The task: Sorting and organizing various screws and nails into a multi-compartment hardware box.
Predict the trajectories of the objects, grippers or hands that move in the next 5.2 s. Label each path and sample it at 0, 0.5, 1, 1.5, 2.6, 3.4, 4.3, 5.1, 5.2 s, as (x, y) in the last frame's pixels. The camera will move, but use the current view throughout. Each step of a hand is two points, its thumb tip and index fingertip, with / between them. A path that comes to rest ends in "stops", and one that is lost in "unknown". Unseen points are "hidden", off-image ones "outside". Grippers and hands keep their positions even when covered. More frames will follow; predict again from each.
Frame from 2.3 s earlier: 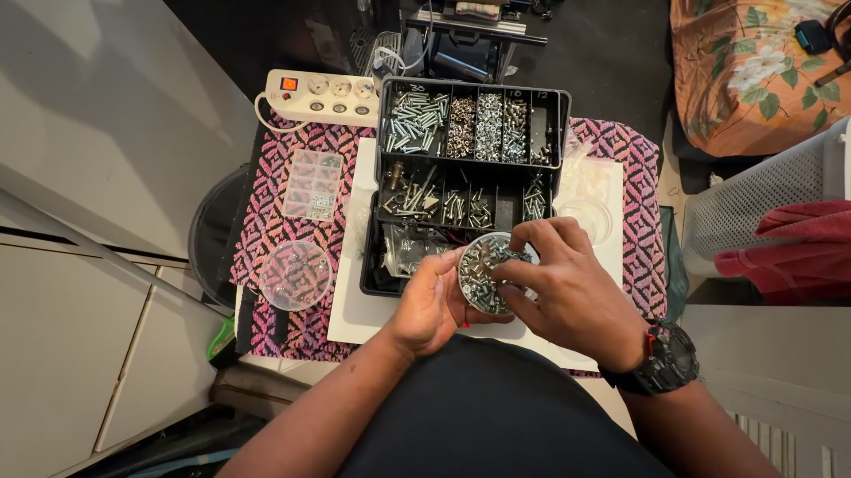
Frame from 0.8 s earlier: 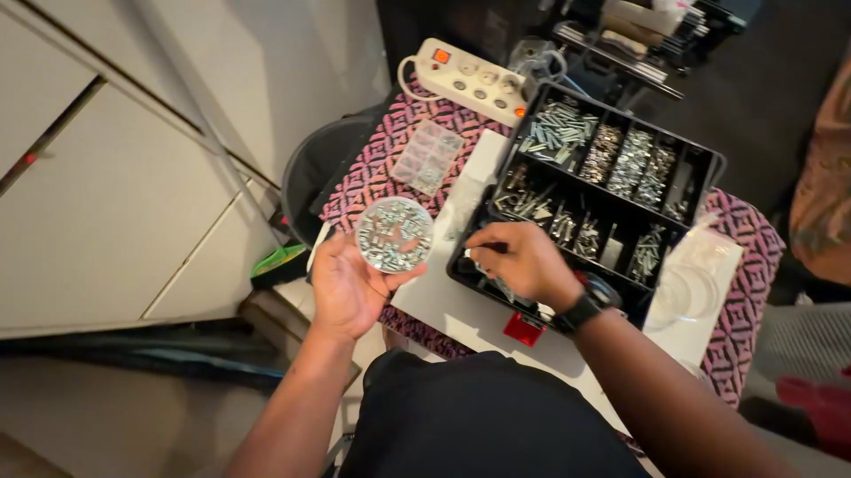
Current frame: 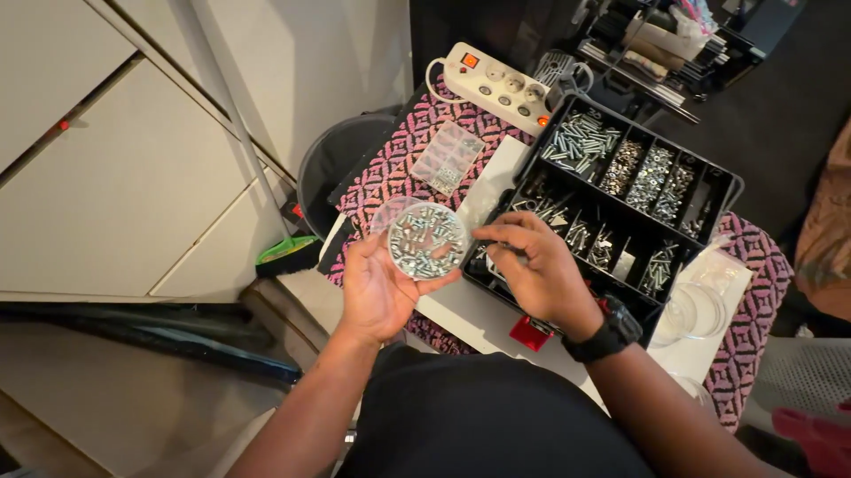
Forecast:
round clear dish of screws: (428, 242) (465, 247) (467, 251) (470, 249) (473, 251) (479, 257) (473, 264) stops
small silver screw: hidden hidden hidden hidden hidden hidden (600, 204) (642, 158) (640, 158)
left hand: (373, 233)/(421, 212) (419, 235)/(464, 221) (422, 238)/(469, 226) (423, 236)/(468, 223) (429, 236)/(476, 228) (436, 239)/(485, 237) (429, 248)/(475, 240) stops
right hand: (493, 254)/(477, 235) (501, 281)/(468, 255) (511, 272)/(481, 243) (517, 263)/(486, 239) (520, 265)/(500, 251) (515, 277)/(507, 264) (613, 211)/(601, 203) (647, 163)/(653, 156) (646, 164)/(650, 156)

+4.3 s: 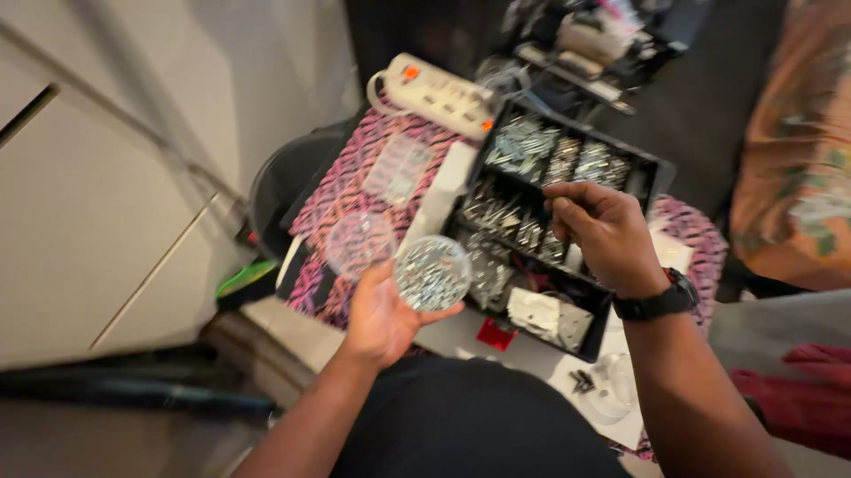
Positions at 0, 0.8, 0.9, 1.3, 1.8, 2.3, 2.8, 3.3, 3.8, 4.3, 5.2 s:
round clear dish of screws: (432, 274) (432, 279) (436, 277) (437, 274) (468, 268) (505, 241) (517, 246) (519, 248) stops
small silver screw: (547, 200) (584, 151) (583, 151) hidden hidden hidden hidden hidden hidden hidden hidden
left hand: (386, 263)/(432, 249) (388, 264)/(436, 254) (391, 265)/(436, 254) (394, 259)/(438, 249) (427, 250)/(470, 242) (463, 220)/(512, 222) (477, 222)/(527, 226) stops
right hand: (559, 206)/(548, 199) (589, 156)/(594, 148) (589, 156)/(592, 149) (623, 159)/(628, 149) (626, 163)/(634, 152) (555, 258)/(547, 247) (551, 288)/(531, 271) (589, 272)/(568, 255) (589, 275)/(565, 263) (573, 270)/(547, 260) (540, 289)/(538, 282)

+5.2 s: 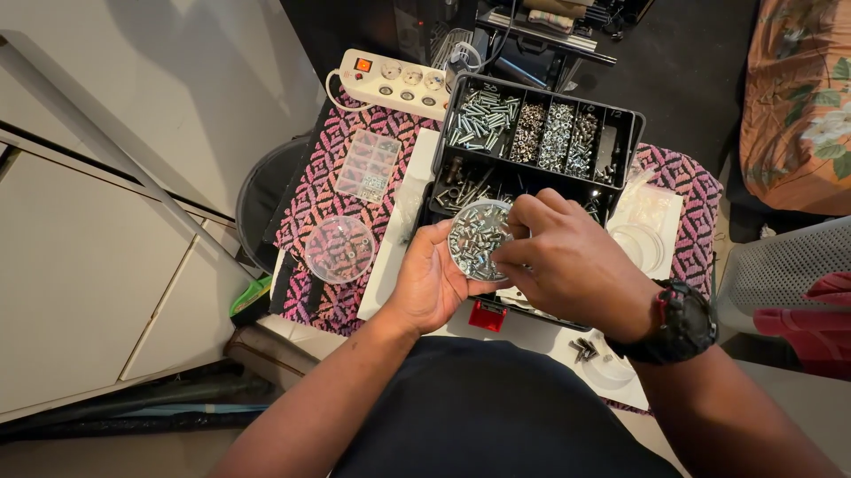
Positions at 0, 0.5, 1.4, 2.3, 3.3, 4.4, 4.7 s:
right hand: (508, 275)/(506, 268) (507, 268)/(509, 269) (569, 221)/(566, 221) (500, 258)/(489, 250) (511, 238)/(509, 231) (484, 245)/(479, 234) (479, 245)/(478, 240)

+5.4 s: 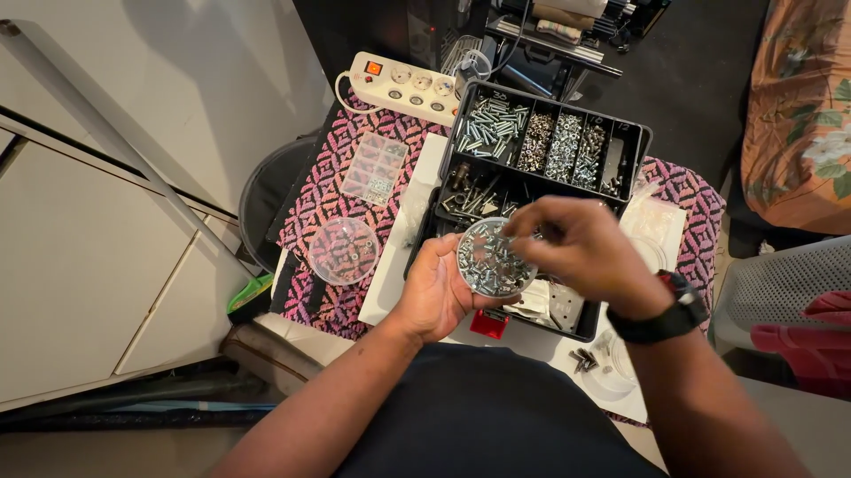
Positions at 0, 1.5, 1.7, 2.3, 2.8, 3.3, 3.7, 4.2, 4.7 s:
round clear dish of screws: (497, 258) (465, 259) (464, 258) (480, 243) (489, 243) (498, 250) (502, 255) stops
small silver screw: (507, 239) (583, 135) (579, 131) hidden hidden hidden hidden hidden hidden
left hand: (453, 231)/(506, 232) (419, 241)/(461, 233) (418, 244)/(460, 232) (435, 225)/(481, 217) (441, 224)/(495, 217) (447, 224)/(505, 219) (452, 226)/(512, 224) (454, 228)/(513, 226) (453, 233)/(506, 229)
right hand: (520, 248)/(523, 245) (593, 137)/(588, 131) (588, 132)/(581, 126) (613, 113)/(609, 104) (581, 273)/(532, 255) (576, 277)/(519, 263) (575, 281)/(520, 263) (564, 297)/(516, 284) (529, 312)/(519, 288)

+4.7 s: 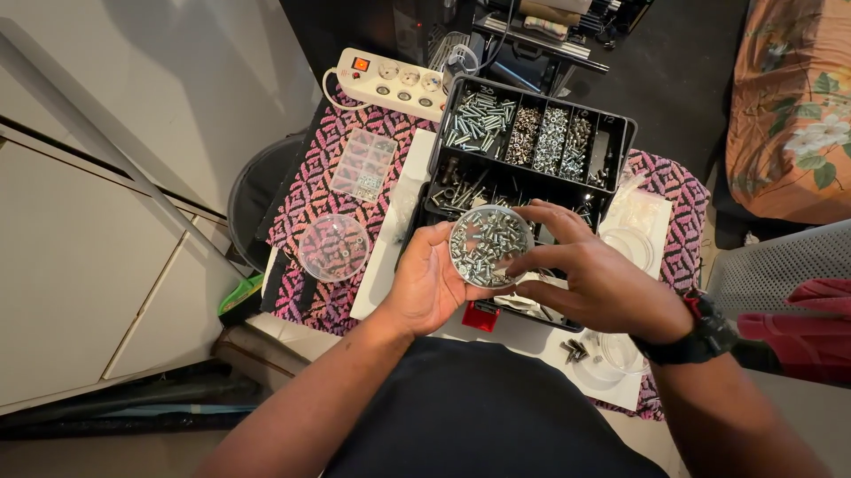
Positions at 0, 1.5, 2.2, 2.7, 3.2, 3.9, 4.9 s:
round clear dish of screws: (491, 247) (441, 250) (430, 245) (436, 233) (445, 229) (471, 232) (476, 243)
small silver screw: hidden (469, 247) (546, 149) (550, 153) hidden hidden hidden
left hand: (443, 223)/(495, 218) (400, 239)/(445, 228) (384, 239)/(427, 223) (389, 222)/(438, 208) (397, 217)/(443, 202) (417, 224)/(468, 207) (428, 220)/(480, 211)
right hand: (520, 299)/(510, 275) (473, 248)/(473, 245) (545, 149)/(548, 138) (554, 153)/(552, 148) (544, 175)/(534, 163) (501, 316)/(449, 269) (514, 293)/(468, 232)

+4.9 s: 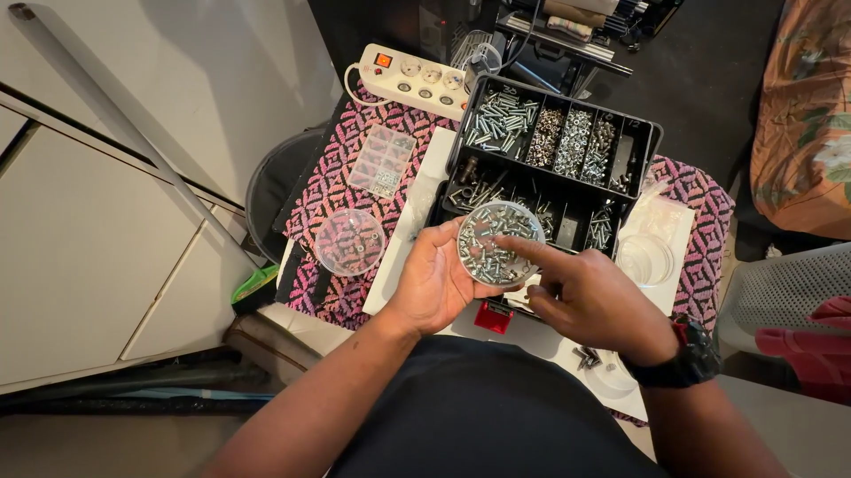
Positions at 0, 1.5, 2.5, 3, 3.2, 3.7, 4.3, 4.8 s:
round clear dish of screws: (500, 244) (511, 255) (507, 262) (491, 256) (483, 257) (479, 247) (484, 241) (492, 243)
small silver screw: hidden hidden hidden (511, 219) (552, 156) (538, 157) hidden hidden
left hand: (452, 219)/(504, 211) (468, 227)/(512, 215) (467, 233)/(514, 232) (448, 233)/(495, 230) (440, 235)/(486, 231) (429, 225)/(479, 219) (431, 220)/(486, 215) (438, 221)/(493, 214)
right hand: (537, 296)/(492, 232) (512, 252)/(488, 242) (499, 250)/(498, 242) (517, 222)/(520, 215) (556, 165)/(557, 154) (544, 159)/(537, 155) (546, 265)/(528, 227) (506, 290)/(491, 245)

